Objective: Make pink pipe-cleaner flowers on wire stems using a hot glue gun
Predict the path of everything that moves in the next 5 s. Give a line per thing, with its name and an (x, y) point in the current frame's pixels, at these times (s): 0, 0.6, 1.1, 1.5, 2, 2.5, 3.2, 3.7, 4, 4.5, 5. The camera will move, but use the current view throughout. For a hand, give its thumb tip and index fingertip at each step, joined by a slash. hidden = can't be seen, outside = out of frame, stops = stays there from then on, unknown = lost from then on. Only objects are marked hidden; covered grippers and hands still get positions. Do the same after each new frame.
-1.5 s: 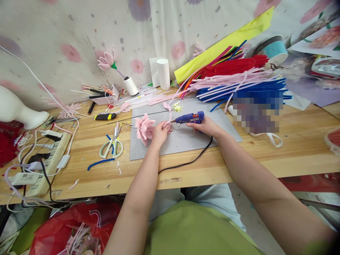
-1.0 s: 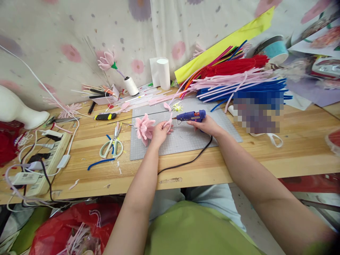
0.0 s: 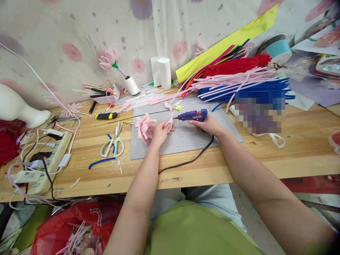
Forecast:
blue hot glue gun: (194, 115) (194, 114) (201, 110) (201, 108) (202, 112) stops
large pink pipe-cleaner flower on wire stem: (146, 127) (146, 127) (146, 127) (146, 127) (146, 127) (146, 129) (152, 123) (155, 128) (155, 130) (156, 130) (158, 131)
pink pipe-cleaner petal: (169, 124) (169, 124) (169, 123) (174, 121) (173, 120) (176, 115) (176, 115) (157, 124) (157, 124) (158, 123) hidden
left hand: (171, 124)/(173, 124) (172, 124)/(173, 124) (171, 124)/(172, 123) (174, 122)/(175, 118) (177, 121)/(177, 119) (137, 123)/(136, 133) (147, 118)/(148, 118) (152, 121)/(153, 121) (152, 121)/(155, 120) (153, 122)/(155, 122) (155, 126)/(158, 126)
right hand: (187, 122)/(191, 123) (187, 121)/(191, 123) (193, 114)/(197, 117) (195, 112)/(203, 106) (175, 121)/(176, 121) (176, 117)/(180, 116) (176, 118)/(181, 117) (161, 128)/(160, 126) (158, 130)/(158, 127) (159, 129)/(158, 126) (162, 127)/(161, 126)

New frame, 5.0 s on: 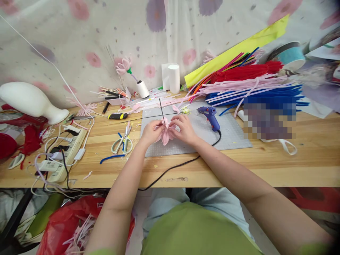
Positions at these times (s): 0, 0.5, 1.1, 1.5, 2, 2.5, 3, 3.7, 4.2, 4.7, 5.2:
large pink pipe-cleaner flower on wire stem: (166, 132) (168, 137) (170, 135) (171, 134) (162, 110) (169, 114) (162, 117) (164, 116) (163, 117) (163, 117) (166, 115)
left hand: (164, 126)/(166, 127) (172, 128)/(169, 129) (172, 123)/(170, 126) (175, 125)/(174, 124) (159, 121)/(163, 119) (160, 129)/(164, 126) (165, 120)/(168, 119) (168, 119)/(171, 126) (167, 123)/(168, 128) (164, 121)/(167, 126) (168, 120)/(169, 125)
right hand: (170, 128)/(169, 127) (173, 130)/(171, 128) (168, 131)/(170, 130) (170, 127)/(172, 130) (175, 115)/(177, 111) (167, 120)/(175, 112) (168, 123)/(177, 105) (167, 118)/(173, 111) (171, 120)/(176, 109) (176, 120)/(177, 123) (167, 120)/(168, 124)

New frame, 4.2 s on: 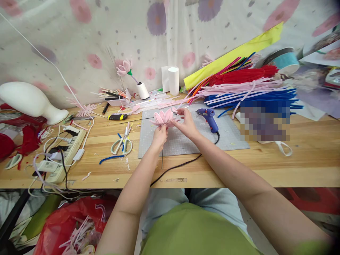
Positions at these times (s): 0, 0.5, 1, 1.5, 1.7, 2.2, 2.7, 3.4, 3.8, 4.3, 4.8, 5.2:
large pink pipe-cleaner flower on wire stem: (163, 118) (163, 118) (166, 116) (169, 116) (169, 116) (168, 117) (173, 115) (173, 115) (173, 114) (171, 114) (171, 114) (168, 114)
left hand: (166, 124)/(168, 129) (164, 122)/(166, 127) (167, 121)/(169, 126) (168, 118)/(169, 125) (167, 122)/(170, 126) (168, 124)/(170, 126) (175, 123)/(176, 129) (173, 124)/(177, 129) (173, 126)/(178, 126) (171, 128)/(173, 128) (169, 119)/(171, 122) (168, 118)/(170, 122)
right hand: (171, 122)/(176, 111) (176, 122)/(176, 124) (167, 121)/(167, 125) (168, 122)/(171, 125) (168, 123)/(170, 126) (167, 124)/(167, 128) (171, 120)/(169, 123) (170, 118)/(169, 123) (171, 118)/(174, 123) (170, 120)/(170, 123) (170, 119)/(174, 123) (165, 121)/(165, 124)

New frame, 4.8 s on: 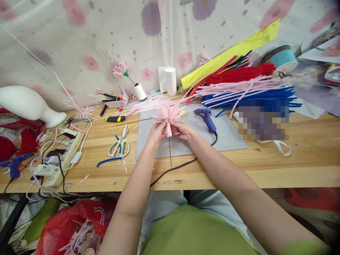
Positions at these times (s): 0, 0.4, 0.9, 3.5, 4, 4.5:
large pink pipe-cleaner flower on wire stem: (167, 115) (164, 115) (157, 118) (153, 132) (151, 128) (149, 127)
right hand: (167, 120)/(171, 124) (162, 122)/(162, 125) (159, 124)/(163, 133) (165, 129)/(162, 129) (161, 134)/(163, 133) (161, 131)/(163, 135)

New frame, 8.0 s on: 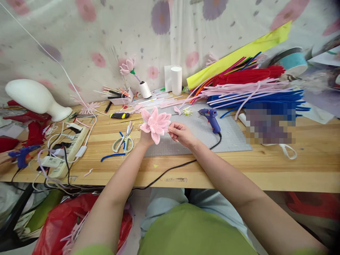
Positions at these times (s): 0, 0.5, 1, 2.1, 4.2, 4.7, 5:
right hand: (168, 128)/(172, 133) (173, 122)/(172, 131) (170, 128)/(171, 133) (170, 134)/(172, 137) (175, 126)/(180, 130) (174, 122)/(172, 125) (167, 130)/(164, 128)

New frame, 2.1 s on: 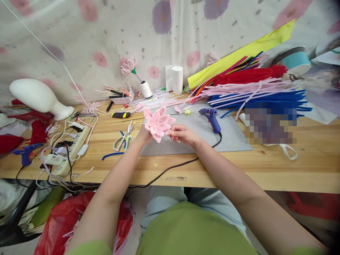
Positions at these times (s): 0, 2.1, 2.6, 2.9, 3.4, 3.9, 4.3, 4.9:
large pink pipe-cleaner flower on wire stem: (158, 123) hidden hidden (161, 121) (167, 120) (169, 105) (157, 109) (155, 120)
right hand: (170, 133)/(172, 136) (175, 125)/(180, 129) (174, 121)/(173, 124) (167, 129)/(165, 128) (179, 130)/(180, 134) (170, 116)/(172, 118) (159, 122)/(169, 123) (161, 130)/(169, 131)

